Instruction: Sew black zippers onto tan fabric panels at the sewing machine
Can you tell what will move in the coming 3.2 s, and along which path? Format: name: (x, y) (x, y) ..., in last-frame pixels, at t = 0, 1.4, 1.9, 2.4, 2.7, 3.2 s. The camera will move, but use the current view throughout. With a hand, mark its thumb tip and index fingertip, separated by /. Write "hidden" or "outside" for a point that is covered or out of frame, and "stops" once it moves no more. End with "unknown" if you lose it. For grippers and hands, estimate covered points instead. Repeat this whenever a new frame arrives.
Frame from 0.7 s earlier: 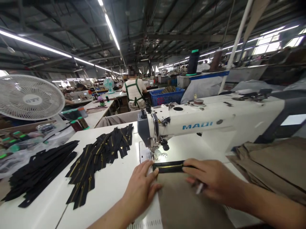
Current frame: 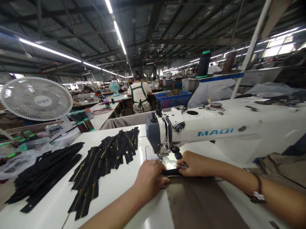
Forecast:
tan fabric panel with black zipper: (198, 200) (193, 199) (188, 149) (181, 157) (185, 158) (186, 154)
small thread snips: (182, 166) (179, 162) (186, 167) (177, 175) (179, 177) (180, 177)
left hand: (165, 181)/(165, 173) (160, 169)/(162, 166) (211, 186)/(204, 173) (159, 173)/(165, 174) (159, 176)/(164, 170) (163, 177)/(165, 168)
right hand: (183, 172)/(185, 176) (177, 167)/(180, 169) (188, 164)/(184, 166) (177, 167)/(176, 172) (178, 171)/(170, 168) (178, 171)/(172, 169)

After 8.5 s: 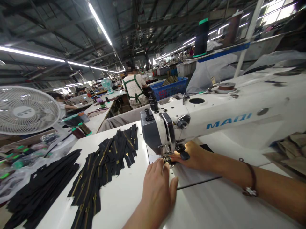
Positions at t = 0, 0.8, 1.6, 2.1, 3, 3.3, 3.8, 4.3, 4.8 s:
tan fabric panel with black zipper: (194, 144) (194, 142) (209, 171) (213, 166) (211, 183) (199, 172) (181, 168) (212, 181) (209, 175)
small thread snips: hidden hidden (183, 177) (180, 177) (194, 184) (201, 188) (186, 171) (194, 205) (193, 206)
left hand: (173, 178)/(171, 167) (172, 176)/(171, 166) (171, 178)/(173, 172) (167, 174)/(173, 170) outside/(192, 215) (177, 207)/(179, 196) (168, 176)/(172, 180) (182, 222)/(188, 224) (180, 210)/(183, 192)

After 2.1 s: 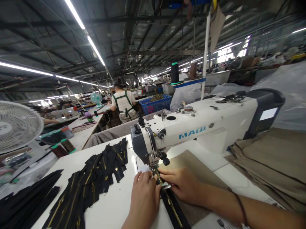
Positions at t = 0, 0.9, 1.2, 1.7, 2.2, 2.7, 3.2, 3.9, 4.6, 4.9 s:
tan fabric panel with black zipper: (191, 172) (189, 186) (178, 176) (165, 174) (190, 184) (188, 180) (180, 161) (177, 157) (180, 158) (182, 156)
small thread snips: (166, 186) (176, 188) (180, 189) (169, 176) (178, 210) (178, 212) (167, 185) hidden hidden hidden
left hand: (156, 185)/(160, 180) outside/(176, 219) (163, 212)/(165, 201) (155, 184)/(158, 187) (169, 228)/outside (167, 217)/(169, 200) (158, 189)/(162, 181) (156, 187)/(159, 182) stops
right hand: (170, 186)/(157, 180) outside/(177, 222) (175, 194)/(176, 203) (170, 183)/(162, 182) (180, 216)/(169, 205) (180, 207)/(166, 194) (166, 182)/(159, 180) (162, 172)/(161, 176) (160, 166)/(162, 170) (160, 170)/(161, 166)

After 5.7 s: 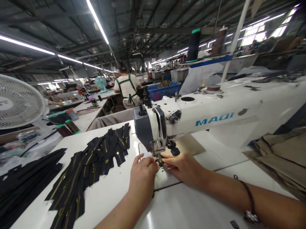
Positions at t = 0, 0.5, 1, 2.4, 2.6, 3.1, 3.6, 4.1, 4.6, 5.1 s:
tan fabric panel with black zipper: (185, 145) (185, 145) (188, 144) (194, 192) (196, 197) (201, 198) (203, 197) (198, 197) (206, 199) (203, 187)
small thread snips: (169, 167) (166, 164) (167, 164) (178, 178) (180, 174) (191, 164) (208, 166) (181, 151) (206, 163) (200, 141)
left hand: (156, 164)/(159, 168) (153, 161)/(157, 163) (153, 161)/(157, 163) (165, 176)/(161, 169) (165, 176)/(162, 166) (165, 177)/(161, 165) (165, 176)/(162, 164) (164, 177)/(161, 167) (165, 177)/(161, 167) (163, 174)/(162, 164)
right hand: (168, 165)/(162, 166) (167, 161)/(163, 164) (166, 161)/(161, 161) (181, 181)/(173, 177) (181, 177)/(173, 171) (182, 165)/(180, 162) (199, 166)/(192, 154) (185, 154)/(176, 148) (196, 158)/(204, 164) (193, 145)/(193, 147)

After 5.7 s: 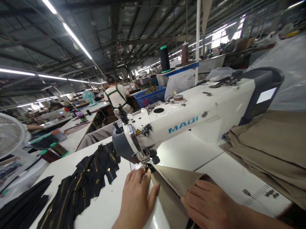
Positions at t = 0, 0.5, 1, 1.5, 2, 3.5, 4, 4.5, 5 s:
tan fabric panel with black zipper: (179, 188) (191, 197) (191, 195) (186, 194) (189, 200) (178, 183) (180, 185) outside outside
small thread snips: (183, 152) (184, 158) (180, 161) (175, 142) (180, 147) hidden hidden hidden (171, 196)
left hand: (154, 184)/(152, 173) (155, 184)/(151, 172) (151, 180)/(150, 173) (148, 171)/(148, 173) (151, 179)/(151, 175) (153, 184)/(152, 170) (154, 185)/(152, 171) outside/(168, 221) outside/(168, 225)
right hand: (189, 209)/(186, 215) (184, 155)/(172, 155) (182, 159)/(177, 157) (172, 148)/(176, 148) (175, 155)/(177, 150) unknown

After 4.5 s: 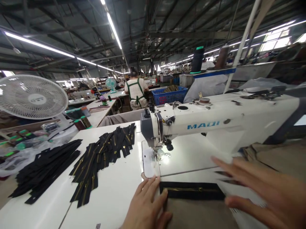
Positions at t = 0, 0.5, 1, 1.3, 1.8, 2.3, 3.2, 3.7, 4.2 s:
tan fabric panel with black zipper: (196, 209) (195, 216) (190, 213) (195, 214) (181, 222) (187, 217) (191, 217) outside outside
small thread snips: hidden (174, 178) (168, 183) (189, 180) (184, 207) (184, 192) (182, 170) (224, 208) outside
left hand: (166, 211)/(168, 192) (163, 215)/(168, 195) (169, 216)/(167, 194) (165, 214)/(168, 196) (156, 189)/(161, 188) (155, 184)/(156, 196) (153, 184)/(155, 193) unknown

